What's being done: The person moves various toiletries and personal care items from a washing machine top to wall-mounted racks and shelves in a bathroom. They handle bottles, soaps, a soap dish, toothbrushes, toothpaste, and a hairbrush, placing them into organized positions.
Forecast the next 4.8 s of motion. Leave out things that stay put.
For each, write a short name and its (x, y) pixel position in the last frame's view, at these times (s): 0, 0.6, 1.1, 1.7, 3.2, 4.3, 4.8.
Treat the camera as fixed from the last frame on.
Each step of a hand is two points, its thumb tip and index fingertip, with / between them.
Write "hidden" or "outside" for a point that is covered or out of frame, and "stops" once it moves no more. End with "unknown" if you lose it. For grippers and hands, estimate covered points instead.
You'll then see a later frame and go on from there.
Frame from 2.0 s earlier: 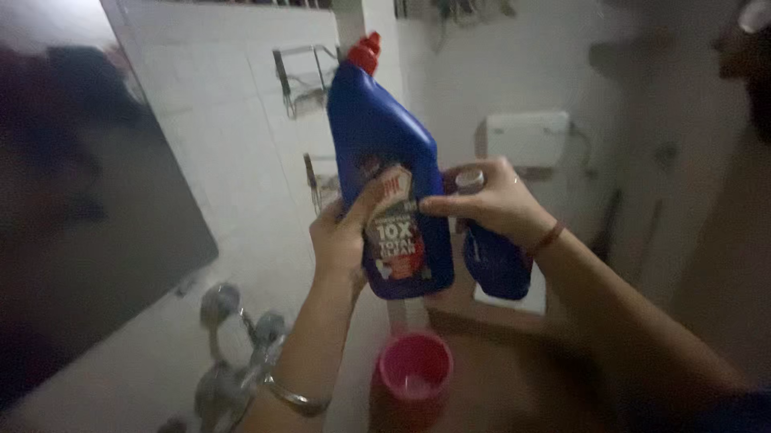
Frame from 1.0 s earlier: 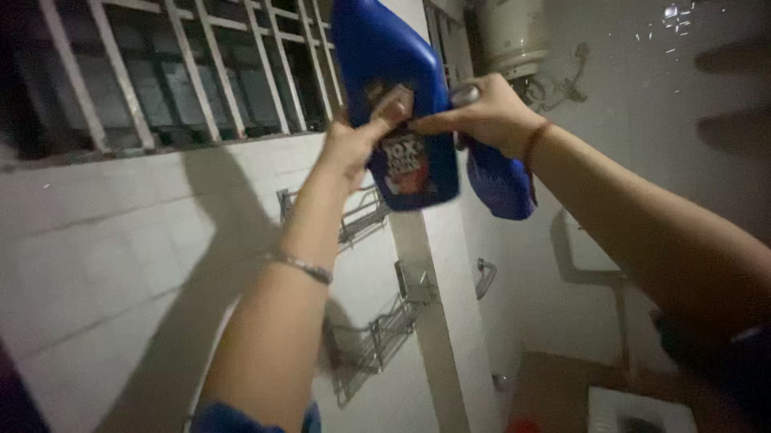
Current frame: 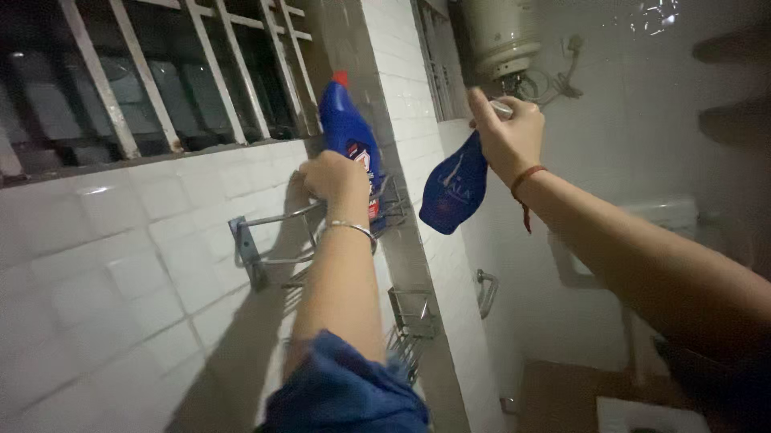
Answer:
large blue toilet cleaner bottle with red cap: (351, 144) (356, 142) (412, 156) (407, 138) (424, 124) (396, 120) (394, 122)
small blue bottle with white cap: (458, 180) (429, 112) (417, 125) (381, 139) (402, 142) (425, 161) (431, 159)
left hand: (354, 170)/(333, 172) (370, 171)/(339, 169) (407, 162)/(385, 139) (404, 163)/(365, 156) (392, 157)/(379, 156) (406, 179)/(398, 175) (395, 180)/(391, 179)
right hand: (474, 94)/(477, 118) (454, 66)/(472, 72) (421, 98)/(436, 68) (408, 169)/(410, 157) (440, 151)/(438, 136) (411, 189)/(414, 161) (415, 184)/(430, 136)

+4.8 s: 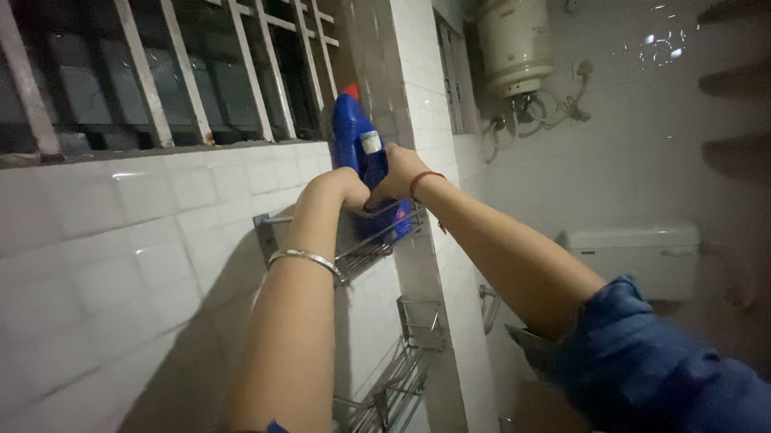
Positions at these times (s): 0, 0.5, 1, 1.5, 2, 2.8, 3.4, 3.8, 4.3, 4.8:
large blue toilet cleaner bottle with red cap: (351, 147) (348, 145) (320, 182) (320, 182) hidden hidden hidden hidden hidden hidden
small blue bottle with white cap: (378, 183) (382, 180) (360, 217) (360, 217) hidden hidden hidden hidden hidden hidden
left hand: (356, 202)/(354, 200) (353, 192)/(347, 185) (282, 166)/(250, 84) outside unknown
right hand: (374, 206)/(390, 161) (377, 202)/(394, 166) (381, 179)/(426, 106) (219, 335)/(297, 205) unknown

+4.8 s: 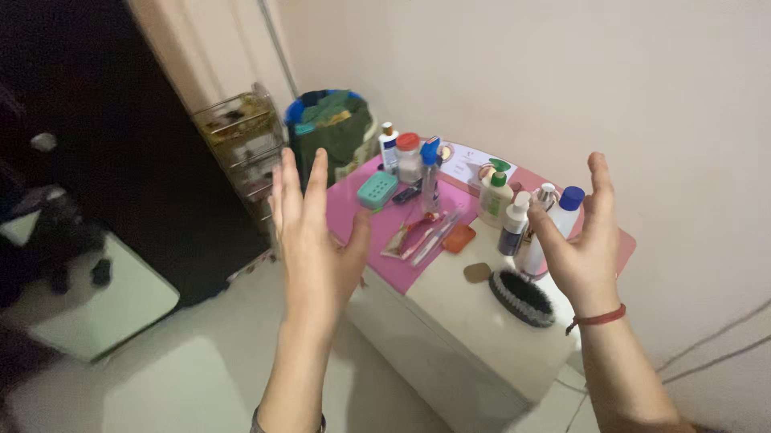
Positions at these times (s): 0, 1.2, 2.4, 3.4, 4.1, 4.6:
white Lizol bottle with blue cap: (552, 231) (548, 238) (484, 124) (461, 118) (464, 123) (435, 93)
left hand: (360, 214)/(321, 154) (458, 153)/(466, 120) (484, 159)/(490, 129) (464, 149)/(465, 122) (463, 154)/(468, 132) (436, 129)/(441, 108)
right hand: (538, 213)/(601, 161) (526, 238)/(591, 225) (568, 192)/(613, 200) (574, 200)/(578, 200) (563, 231)/(568, 223) (581, 163)/(594, 148)

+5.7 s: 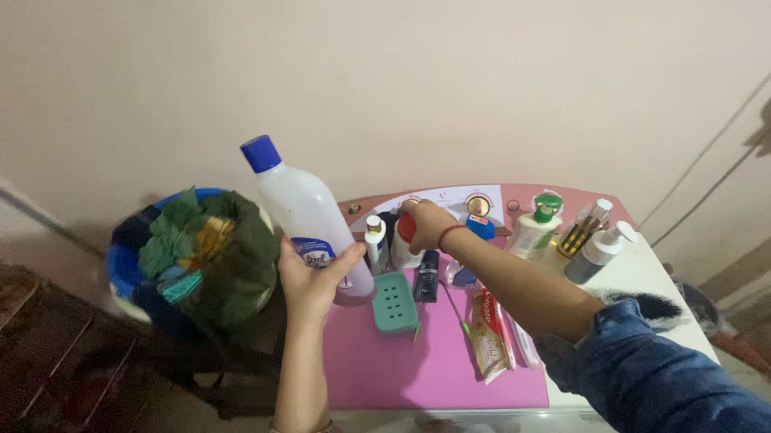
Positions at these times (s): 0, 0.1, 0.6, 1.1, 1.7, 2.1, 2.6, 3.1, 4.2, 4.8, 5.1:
white Lizol bottle with blue cap: (308, 220) (313, 218) (353, 193) (617, 155) outside outside hidden hidden hidden outside outside
clear plastic jar with red lid: (406, 241) (408, 239) (453, 177) outside hidden hidden hidden hidden hidden hidden hidden
left hand: (358, 248)/(320, 222) (361, 244)/(323, 218) (400, 231)/(371, 200) (671, 228)/(625, 183) outside outside unknown
right hand: (417, 250)/(404, 214) (413, 253)/(405, 212) (441, 185)/(468, 136) outside unknown

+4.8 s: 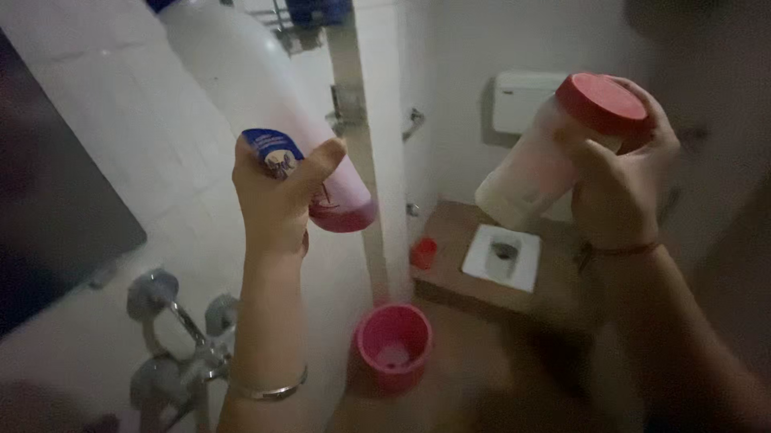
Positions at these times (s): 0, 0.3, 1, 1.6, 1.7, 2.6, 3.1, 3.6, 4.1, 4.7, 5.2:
white Lizol bottle with blue cap: (259, 108) (101, 76) outside outside outside outside outside outside outside outside hidden
clear plastic jar with red lid: (554, 150) (476, 109) outside outside outside outside outside (248, 23) outside outside hidden
left hand: (331, 143)/(288, 123) (198, 104)/(146, 93) outside outside (257, 3)/outside outside outside outside outside outside unknown
right hand: (580, 142)/(598, 81) (491, 85)/(511, 29) outside outside outside outside outside outside outside (296, 1)/outside (205, 88)/outside

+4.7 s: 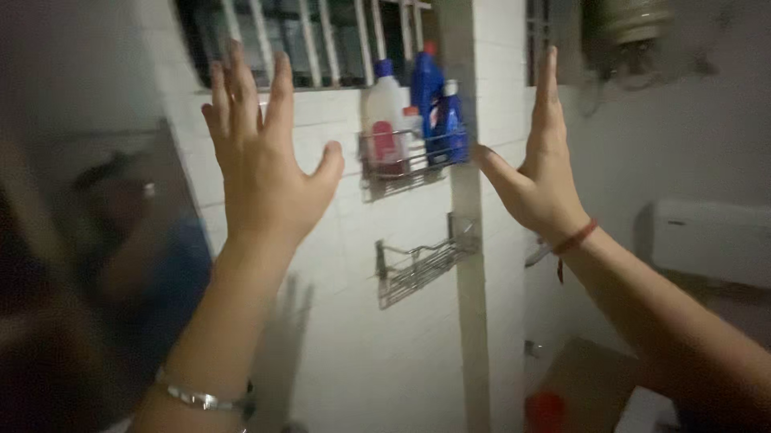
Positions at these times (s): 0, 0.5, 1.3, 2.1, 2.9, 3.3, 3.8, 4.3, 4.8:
left hand: (330, 146)/(278, 56) (140, 285)/outside unknown
right hand: (478, 155)/(552, 59) (397, 231)/(449, 152) unknown

